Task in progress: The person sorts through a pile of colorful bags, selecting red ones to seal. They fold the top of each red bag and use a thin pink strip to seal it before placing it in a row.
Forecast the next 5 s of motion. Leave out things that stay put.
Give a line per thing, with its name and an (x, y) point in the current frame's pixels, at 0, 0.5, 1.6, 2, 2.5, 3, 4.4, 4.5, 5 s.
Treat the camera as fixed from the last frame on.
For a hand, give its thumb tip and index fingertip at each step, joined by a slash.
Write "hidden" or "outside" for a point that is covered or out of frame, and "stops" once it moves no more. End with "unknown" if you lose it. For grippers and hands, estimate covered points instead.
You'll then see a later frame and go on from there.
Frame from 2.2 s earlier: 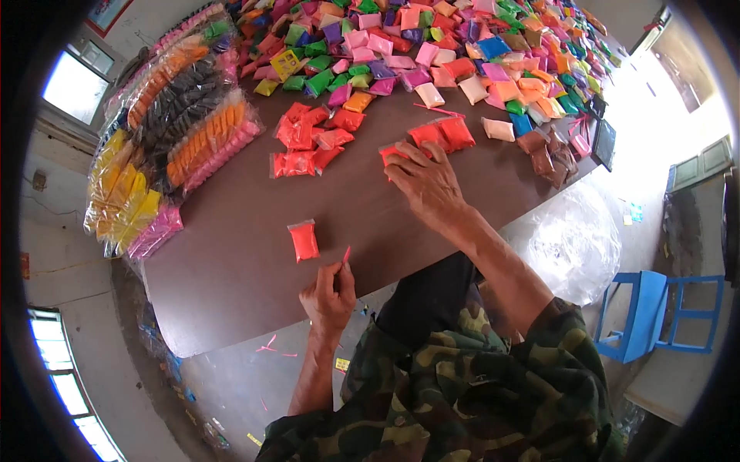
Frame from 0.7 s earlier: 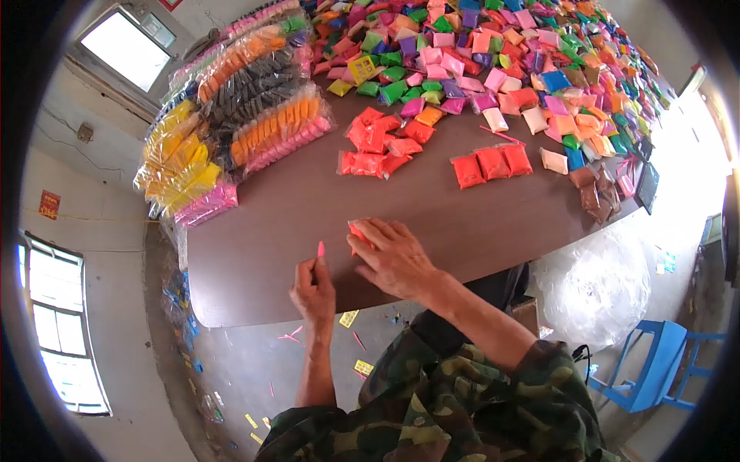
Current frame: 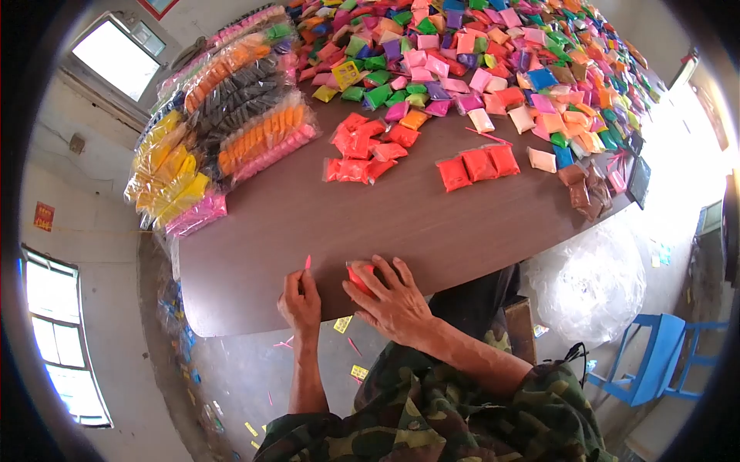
red clay bag: (358, 277) (372, 311) (422, 259) (413, 257) (411, 261) (408, 257) (409, 258) (409, 256) (413, 261)
thin pink strip: (308, 264) (308, 263) (308, 262) (309, 262) (371, 248) stops
left hand: (306, 272)/(304, 274) (306, 270)/(304, 273) (305, 270)/(305, 275) (306, 267)/(306, 273) (366, 257)/(361, 260) stops
right hand: (361, 312)/(347, 283) (368, 307)/(361, 286) (437, 250)/(438, 238) (417, 282)/(415, 257) (415, 299)/(416, 268) (408, 296)/(414, 259) (414, 295)/(421, 260) stops

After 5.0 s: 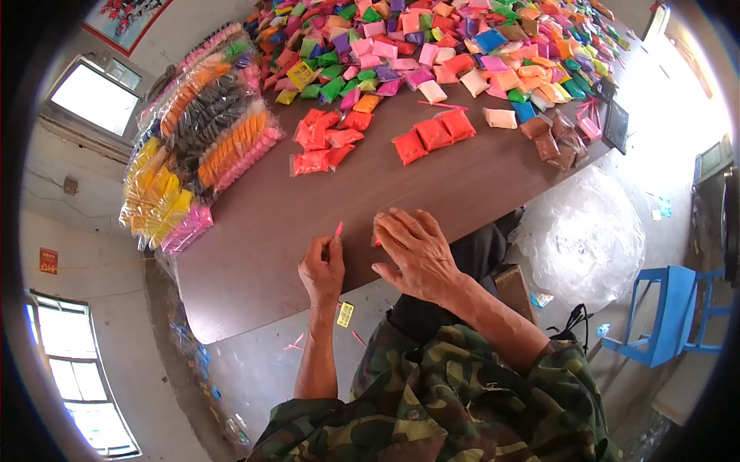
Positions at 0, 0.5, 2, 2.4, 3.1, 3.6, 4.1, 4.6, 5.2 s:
thin pink strip: (339, 230) (340, 231) (378, 213) (385, 211) (371, 233) (367, 229) hidden hidden hidden
left hand: (335, 236)/(331, 242) (336, 239)/(333, 243) (369, 216)/(364, 216) (375, 214)/(370, 211) (366, 240)/(360, 246) (366, 238)/(361, 244) (377, 246)/(372, 252) (372, 252)/(368, 258) (363, 251)/(361, 256)
right hand: (380, 268)/(380, 228) (379, 272)/(379, 233) (399, 253)/(389, 239) (398, 250)/(389, 237) (396, 254)/(387, 236) (394, 249)/(397, 232) (394, 249)/(397, 231) (396, 251)/(393, 237) (390, 254)/(391, 233)

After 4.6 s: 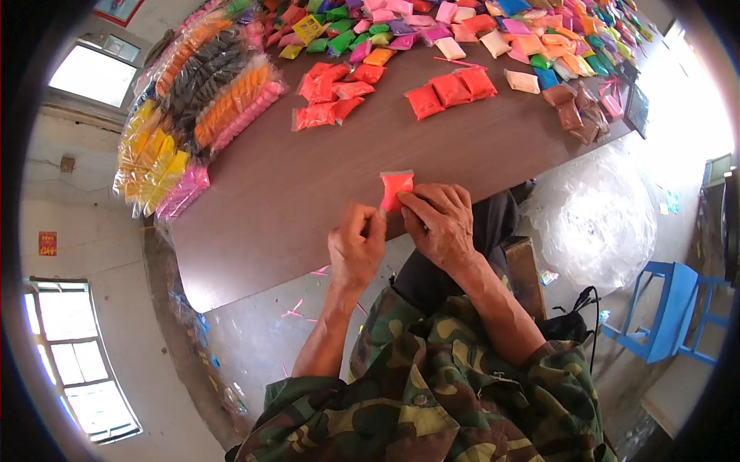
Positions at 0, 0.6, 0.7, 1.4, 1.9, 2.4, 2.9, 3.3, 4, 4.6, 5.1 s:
red clay bag: (397, 189) (393, 190) (390, 190) (388, 190) (388, 189) (390, 187) (391, 187) (397, 180) (422, 103) (423, 101) (418, 94)
thin pink strip: hidden hidden (365, 199) (356, 196) (349, 194) (329, 200) stops
left hand: (381, 213)/(376, 219) (370, 212)/(368, 217) (363, 209)/(359, 214) (375, 208)/(370, 216) (346, 201)/(341, 210) (327, 207)/(324, 217) stops
right hand: (406, 212)/(405, 196) (400, 215)/(403, 191) (397, 218)/(400, 189) (400, 218)/(399, 191) (395, 219)/(399, 191) (387, 230)/(382, 193) (385, 229)/(383, 197) (412, 198)/(401, 179) (439, 112)/(426, 98) (440, 116)/(425, 98) (415, 123)/(400, 100)

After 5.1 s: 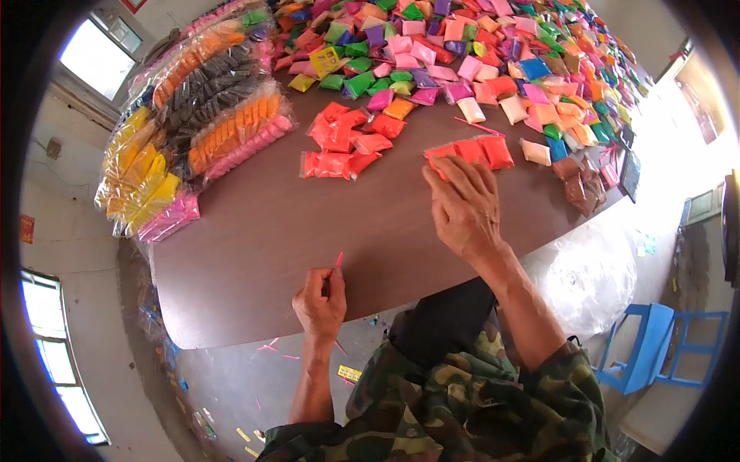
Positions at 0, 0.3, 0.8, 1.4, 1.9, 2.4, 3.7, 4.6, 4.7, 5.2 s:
red clay bag: (332, 165) (332, 165) (359, 229) (375, 262) (373, 258) (378, 260) (387, 274) (398, 264) stops
thin pink strip: (339, 261) (337, 261) (334, 261) (337, 261) (337, 260) (337, 259) (337, 258) (339, 258) (350, 263) (396, 257)
left hand: (335, 269)/(331, 276) (334, 271)/(330, 276) (332, 269)/(328, 276) (334, 268)/(331, 276) (335, 268)/(330, 273) (336, 269)/(330, 274) (333, 266)/(330, 273) (338, 268)/(333, 275) (347, 273)/(341, 274) (391, 266)/(385, 267)
right hand: (440, 195)/(431, 171) (366, 193)/(351, 173) (373, 244)/(367, 223) (382, 309)/(378, 266) (379, 298)/(379, 259) (387, 310)/(390, 266) (395, 270)/(396, 266) (407, 282)/(404, 267) stops

